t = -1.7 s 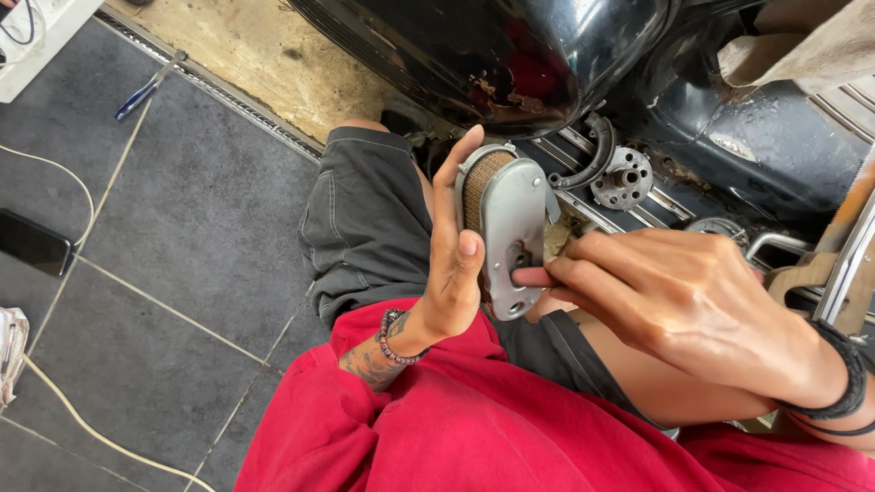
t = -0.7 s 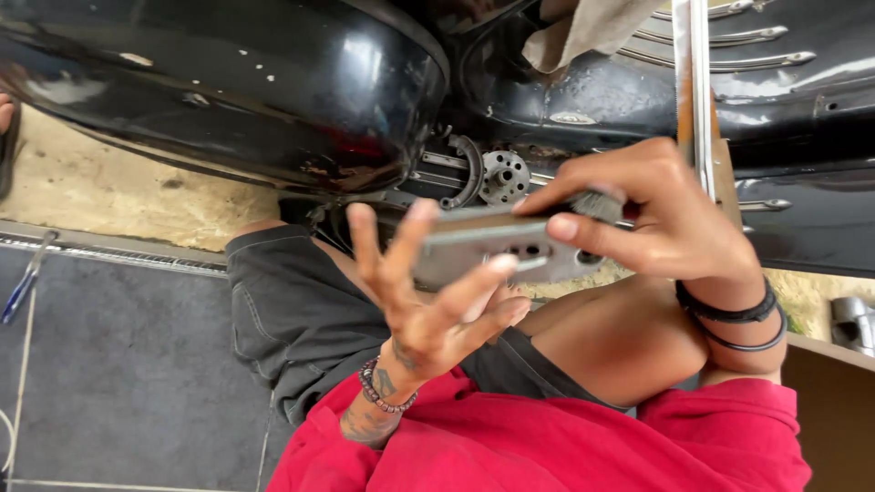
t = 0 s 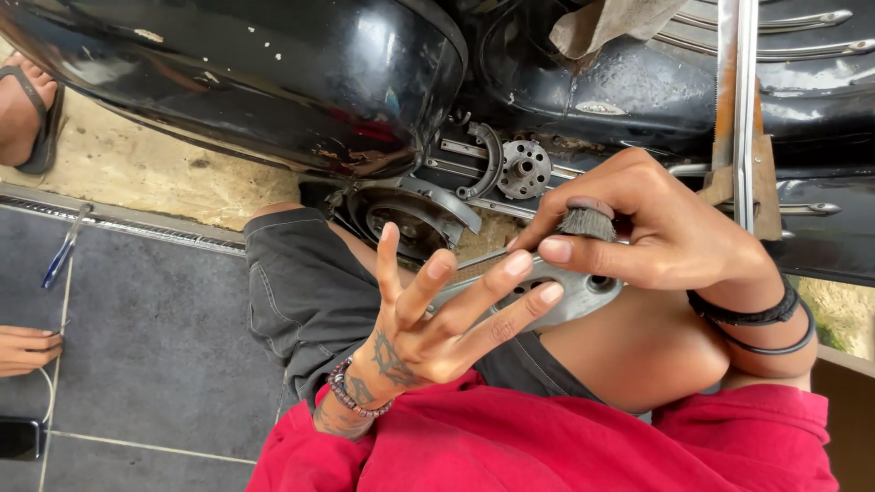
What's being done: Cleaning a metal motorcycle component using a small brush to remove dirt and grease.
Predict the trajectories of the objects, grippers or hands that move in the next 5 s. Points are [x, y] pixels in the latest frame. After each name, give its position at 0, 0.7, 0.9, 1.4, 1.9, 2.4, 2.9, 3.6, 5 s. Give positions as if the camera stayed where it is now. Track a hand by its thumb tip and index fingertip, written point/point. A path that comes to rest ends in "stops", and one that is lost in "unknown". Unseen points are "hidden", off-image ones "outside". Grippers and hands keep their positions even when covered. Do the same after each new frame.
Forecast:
oval metal air filter: [536, 292] [511, 289] [500, 297] [468, 254] [467, 255] [442, 314] [408, 300] [396, 291] [405, 302]
small pink-handled brush: [588, 221] [583, 204] [567, 208] [558, 190] [554, 192] [521, 208] [549, 202] [552, 170] [533, 212]
left hand: [527, 284]/[556, 286] [491, 335]/[475, 321] [486, 315]/[473, 307] [471, 265]/[465, 251] [463, 268]/[461, 253] [429, 326]/[406, 288] [391, 318]/[370, 293] [390, 321]/[370, 304] [382, 335]/[368, 309]
right hand: [550, 255]/[527, 254] [539, 246]/[513, 246] [525, 248]/[501, 251] [508, 218]/[483, 215] [505, 219]/[481, 218] [485, 245]/[448, 249] [556, 215]/[557, 177] [491, 235]/[450, 232] [493, 286]/[457, 274]

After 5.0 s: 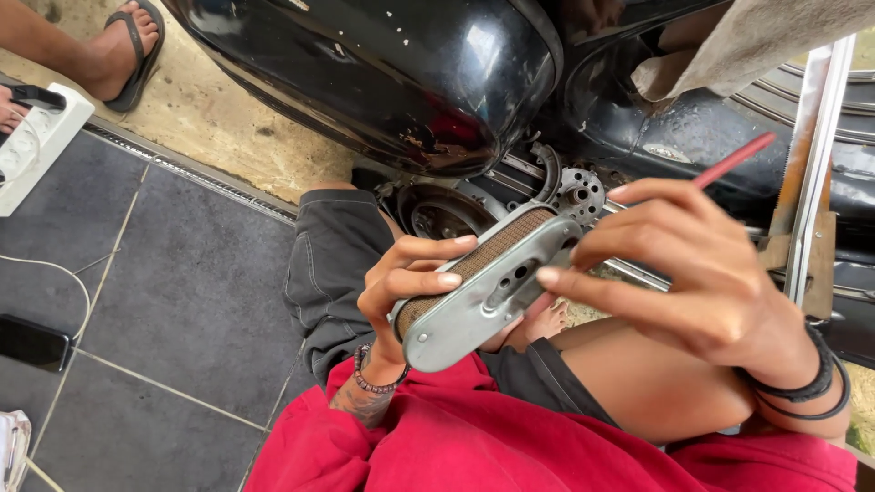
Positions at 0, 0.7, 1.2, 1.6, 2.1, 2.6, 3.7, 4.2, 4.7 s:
oval metal air filter: [489, 284] [500, 279] [509, 278] [491, 275] [421, 305] [433, 297] [391, 242] [452, 282] [399, 314]
small pink-handled brush: [645, 223] [607, 231] [591, 258] [524, 276] [554, 215] [456, 286] [567, 261] [518, 266] [480, 320]
left hand: [461, 309]/[454, 282] [498, 305]/[479, 279] [497, 312]/[487, 287] [487, 303]/[471, 278] [407, 350]/[385, 249] [422, 341]/[400, 244] [353, 294]/[354, 210] [459, 367]/[472, 252] [451, 360]/[396, 274]
right hand: [584, 286]/[554, 266] [554, 287]/[526, 271] [557, 289]/[523, 273] [542, 276]/[521, 256] [553, 221]/[544, 187] [497, 309]/[438, 286] [603, 273]/[580, 252] [540, 265]/[524, 247] [549, 335]/[491, 319]

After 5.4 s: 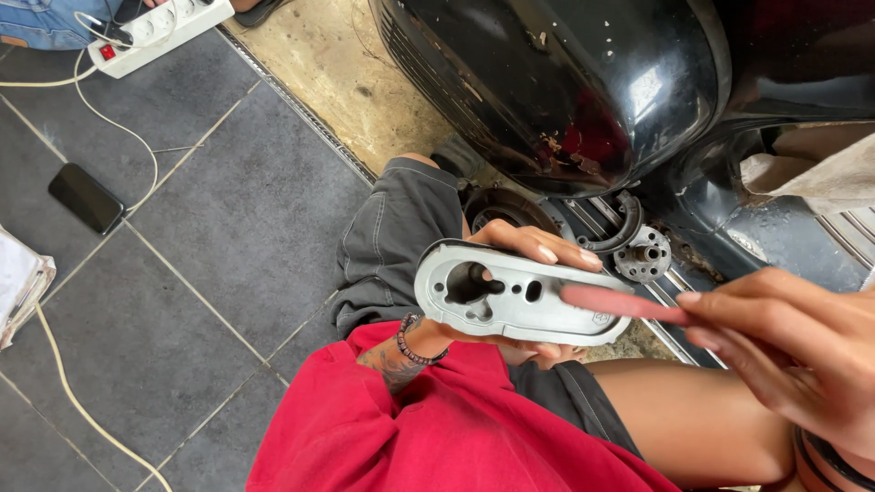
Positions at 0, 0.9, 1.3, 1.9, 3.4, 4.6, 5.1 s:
oval metal air filter: [524, 292] [527, 301] [533, 311] [534, 311] [527, 315] [548, 302] [544, 313]
small pink-handled brush: [649, 309] [620, 340] [617, 316] [607, 328] [619, 352] [578, 329] [611, 284]
left hand: [556, 355]/[542, 260] [531, 342]/[547, 272] [556, 371]/[554, 279] [547, 360]/[553, 280] [547, 363]/[555, 282] [573, 345]/[569, 267] [575, 347]/[567, 268]
right hand: [695, 332]/[691, 307] [666, 353]/[669, 329] [663, 335]/[663, 312] [653, 344]/[650, 321] [665, 355]/[661, 335] [613, 346]/[614, 325] [635, 298]/[646, 277]

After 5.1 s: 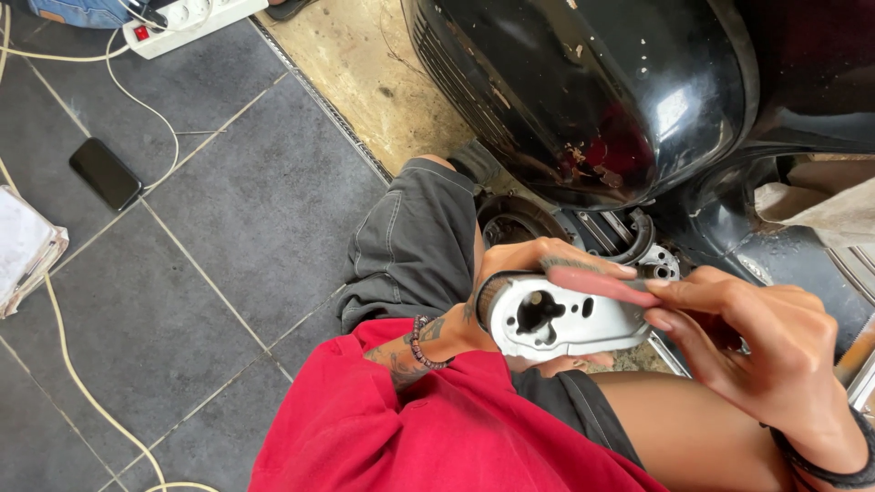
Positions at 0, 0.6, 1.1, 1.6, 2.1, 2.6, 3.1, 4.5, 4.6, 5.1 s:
oval metal air filter: [563, 316] [567, 311] [559, 318] [562, 327] [566, 319] [555, 313] [554, 319] [528, 298] [531, 300] [541, 301]
small pink-handled brush: [629, 292] [600, 338] [622, 313] [604, 364] [620, 315] [611, 353] [630, 314] [656, 286] [654, 291] [652, 293]
left hand: [591, 352]/[591, 272] [578, 366]/[595, 279] [578, 372]/[585, 281] [595, 360]/[589, 293] [576, 375]/[593, 291] [576, 366]/[570, 279] [584, 371]/[581, 280] [573, 351]/[543, 262] [576, 351]/[545, 261] [580, 346]/[562, 265]
right hand: [652, 309]/[666, 288] [636, 355]/[640, 330] [653, 342]/[654, 318] [640, 375]/[649, 358] [650, 343]/[644, 312] [649, 364]/[652, 344] [661, 340]/[662, 312] [705, 309]/[688, 279] [703, 307]/[684, 282] [695, 308]/[678, 285]

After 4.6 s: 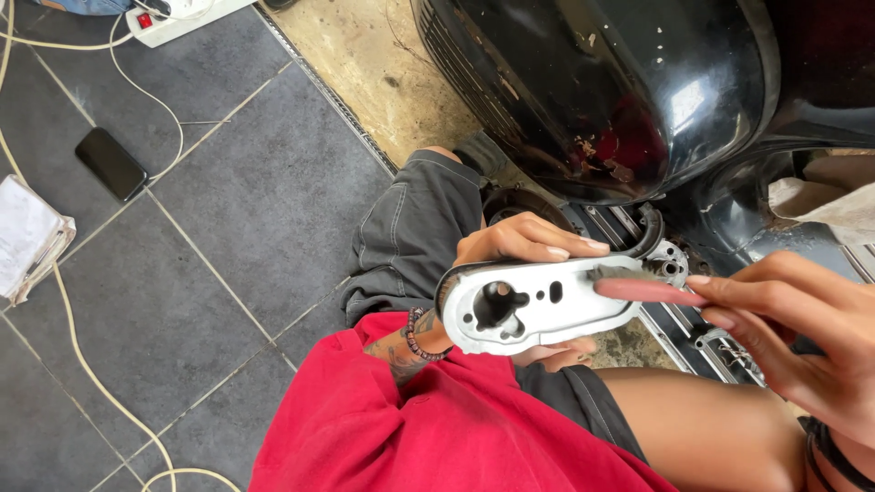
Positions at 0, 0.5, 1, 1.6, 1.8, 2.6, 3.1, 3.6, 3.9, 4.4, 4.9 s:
oval metal air filter: [541, 303] [551, 304] [576, 325] [582, 332] [564, 319] [558, 294] [553, 301] [560, 308] [562, 312] [552, 314] [553, 312]
small pink-handled brush: [667, 294] [666, 296] [627, 320] [624, 332] [655, 316] [667, 283] [653, 328] [658, 305] [652, 330] [657, 330] [663, 301]
left hand: [587, 356]/[558, 264] [590, 351]/[575, 268] [605, 375]/[612, 296] [614, 373]/[626, 304] [593, 359]/[584, 280] [594, 340]/[577, 258] [586, 351]/[569, 268] [580, 370]/[575, 276] [589, 370]/[584, 280] [575, 367]/[571, 280] [588, 360]/[570, 279]
right hand: [718, 311]/[699, 285] [709, 313]/[693, 288] [672, 330]/[654, 302] [674, 342]/[653, 316] [702, 328]/[682, 301] [707, 304]/[697, 287] [689, 332]/[684, 310] [691, 321]/[703, 307] [693, 342]/[699, 327] [689, 343]/[698, 323] [687, 327]/[708, 316]

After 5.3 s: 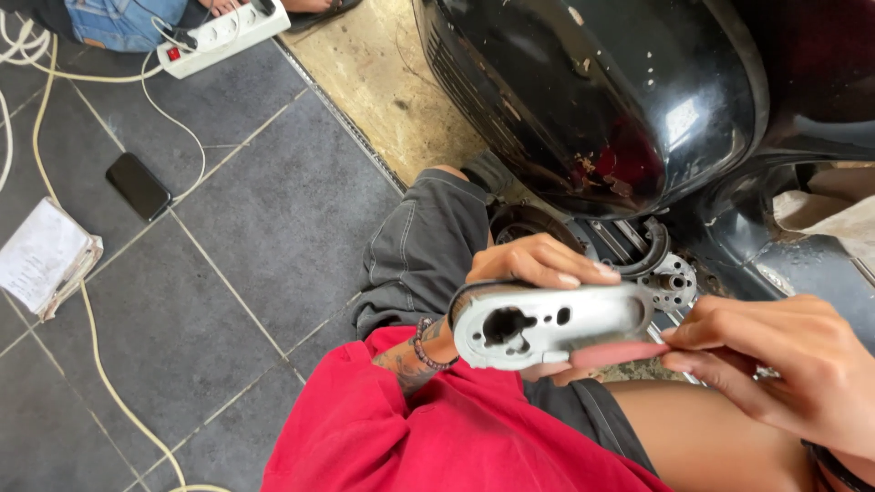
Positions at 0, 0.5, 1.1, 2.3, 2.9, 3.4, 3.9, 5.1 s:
oval metal air filter: [551, 323] [552, 319] [567, 318] [568, 310] [555, 277] [586, 312] [563, 295] [592, 320]
small pink-handled brush: [637, 351] [660, 312] [662, 307] [652, 306] [649, 281] [623, 322] [644, 326] [632, 348]
left hand: [587, 367]/[563, 285] [588, 358]/[566, 285] [599, 363]/[588, 289] [599, 352]/[596, 280] [591, 331]/[568, 248] [605, 368]/[622, 289] [549, 332]/[576, 204] [583, 308]/[629, 276]
right hand: [676, 358]/[689, 344] [685, 343]/[695, 330] [688, 327]/[702, 314] [682, 320]/[690, 315] [677, 299]/[688, 297] [651, 339]/[659, 331] [678, 345]/[694, 351] [665, 341]/[686, 331]

